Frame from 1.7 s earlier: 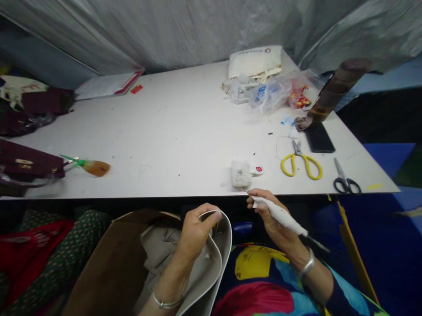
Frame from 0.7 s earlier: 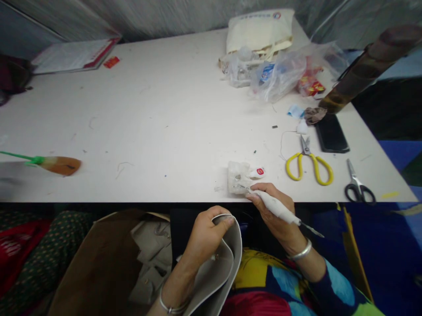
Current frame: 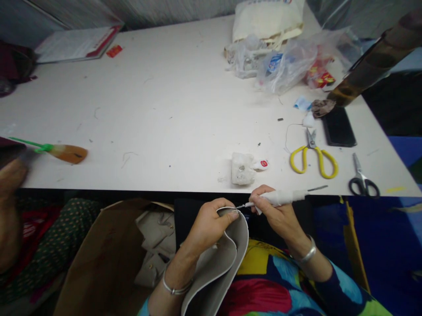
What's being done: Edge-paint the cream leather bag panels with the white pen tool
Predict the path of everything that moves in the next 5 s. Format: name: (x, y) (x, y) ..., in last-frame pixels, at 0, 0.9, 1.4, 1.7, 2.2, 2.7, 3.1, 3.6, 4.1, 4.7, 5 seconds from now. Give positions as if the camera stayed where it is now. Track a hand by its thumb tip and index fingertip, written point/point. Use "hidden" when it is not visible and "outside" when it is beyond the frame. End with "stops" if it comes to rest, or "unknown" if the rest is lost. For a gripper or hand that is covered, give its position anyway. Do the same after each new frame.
cream leather bag: (220, 263) (221, 262) (211, 258) (210, 260) (211, 265) (211, 274) (210, 273) (208, 280) (213, 294) outside outside
white pen tool: (280, 197) (279, 205) (292, 192) (284, 192) (277, 192) (264, 197) (264, 206) (286, 256) (249, 244) (235, 240) (234, 243)
left hand: (236, 214)/(236, 214) (239, 217)/(235, 219) (224, 208)/(221, 209) (224, 210)/(220, 210) (227, 214)/(223, 215) (228, 220)/(225, 220) (226, 217)/(222, 217) (224, 217)/(219, 218) (225, 226)/(222, 222) (168, 261)/(169, 244) outside
right hand: (251, 196)/(251, 204) (249, 199)/(249, 211) (264, 178)/(263, 181) (255, 179)/(255, 183) (248, 192)/(249, 200) (234, 204)/(239, 211) (232, 212)/(236, 216) (244, 239)/(239, 228) (224, 236)/(229, 229) (219, 231)/(220, 229) (219, 234)/(219, 234)

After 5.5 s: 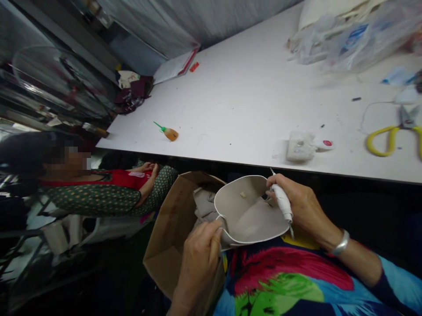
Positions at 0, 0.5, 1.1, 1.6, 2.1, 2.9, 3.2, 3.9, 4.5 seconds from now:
cream leather bag: (249, 212) (247, 215) (231, 228) (192, 275) (249, 242) (256, 229) (260, 224) (280, 205) (282, 205)
white pen tool: (283, 202) (288, 209) (319, 227) (352, 230) (291, 205) (303, 207) (302, 200) (360, 174) (346, 160)
left hand: (219, 231)/(223, 226) (218, 236)/(221, 233) (174, 233)/(178, 229) (192, 195)/(198, 196) (265, 189)/(268, 193) (277, 202)/(278, 190) (273, 194)/(272, 188) (286, 173)/(278, 179) (289, 177)/(286, 180)
right hand: (271, 193)/(269, 191) (268, 198)/(270, 195) (281, 208)/(287, 204) (303, 203)/(305, 203) (272, 203)/(276, 189) (273, 192)/(279, 188) (271, 189)/(280, 185) (325, 156)/(325, 156) (314, 151)/(313, 151)

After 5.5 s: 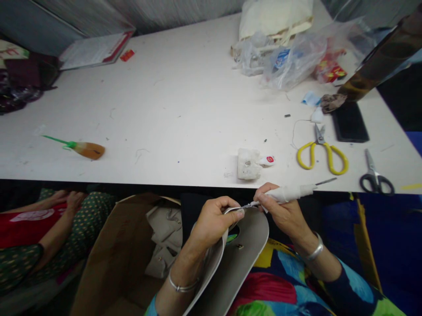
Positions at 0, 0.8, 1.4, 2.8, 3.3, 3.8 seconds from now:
cream leather bag: (232, 261) (234, 260) (227, 245) (225, 259) (225, 261) (226, 265)
white pen tool: (287, 193) (279, 194) (298, 186) (267, 186) (268, 199) (290, 227)
left hand: (246, 214)/(240, 213) (249, 223)/(241, 223) (225, 202)/(223, 205) (232, 210)/(229, 210) stops
right hand: (256, 195)/(256, 203) (252, 199)/(256, 212) (268, 172)/(266, 177) (239, 192)/(242, 200) (235, 203)/(239, 208) (255, 213)/(248, 199)

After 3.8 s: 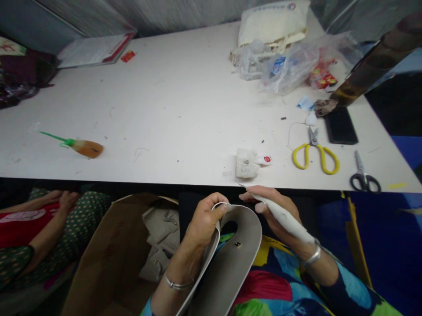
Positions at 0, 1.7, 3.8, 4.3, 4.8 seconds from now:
cream leather bag: (226, 259) (192, 279) hidden hidden hidden
white pen tool: (287, 220) hidden hidden hidden outside
left hand: (231, 205)/(226, 208) (169, 272)/(186, 244) (219, 216)/(221, 215) (219, 210)/(222, 210) (220, 215)/(216, 219)

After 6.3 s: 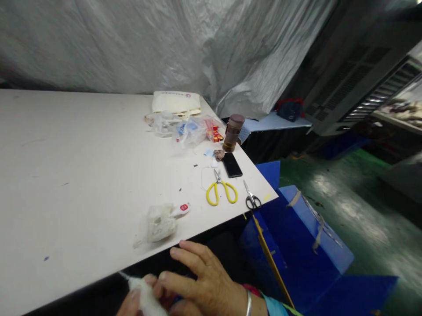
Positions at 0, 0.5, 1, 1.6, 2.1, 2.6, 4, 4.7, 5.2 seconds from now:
black-handled scissors: (251, 197) (249, 193) (254, 197) outside outside (154, 293) (157, 287) outside (156, 291)
right hand: (173, 297)/(170, 269) (246, 198)/(251, 189) (249, 197)/(254, 197) outside outside (160, 307)/(158, 301) (162, 296)/(159, 296) outside (164, 300)/(162, 298)

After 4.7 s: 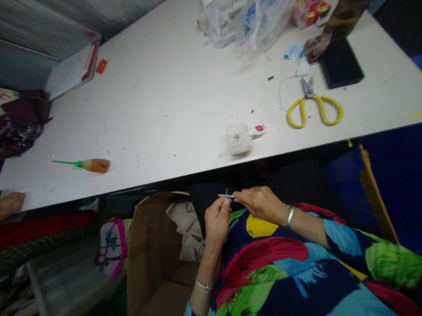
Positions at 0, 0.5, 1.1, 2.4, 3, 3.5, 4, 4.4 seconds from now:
white pen tool: (226, 211) (225, 208) (224, 228) (230, 208) (229, 211) (227, 214) (233, 222) (231, 215)
black-handled scissors: (229, 197) (236, 184) (236, 187) (235, 195) (240, 187) (240, 178) (243, 179) (244, 177)
left hand: (230, 200)/(232, 207) (228, 209)/(231, 210) (231, 209)/(233, 211) (234, 199)/(237, 206) (235, 198)/(237, 204) (235, 199)/(235, 204) (237, 197)/(238, 203) (239, 201)/(236, 195)
right hand: (237, 201)/(233, 198) (244, 190)/(241, 189) (242, 193)/(240, 192) (241, 201)/(238, 198) (245, 192)/(241, 190) (247, 183)/(244, 183) (245, 184)/(245, 189) (248, 181)/(245, 184)

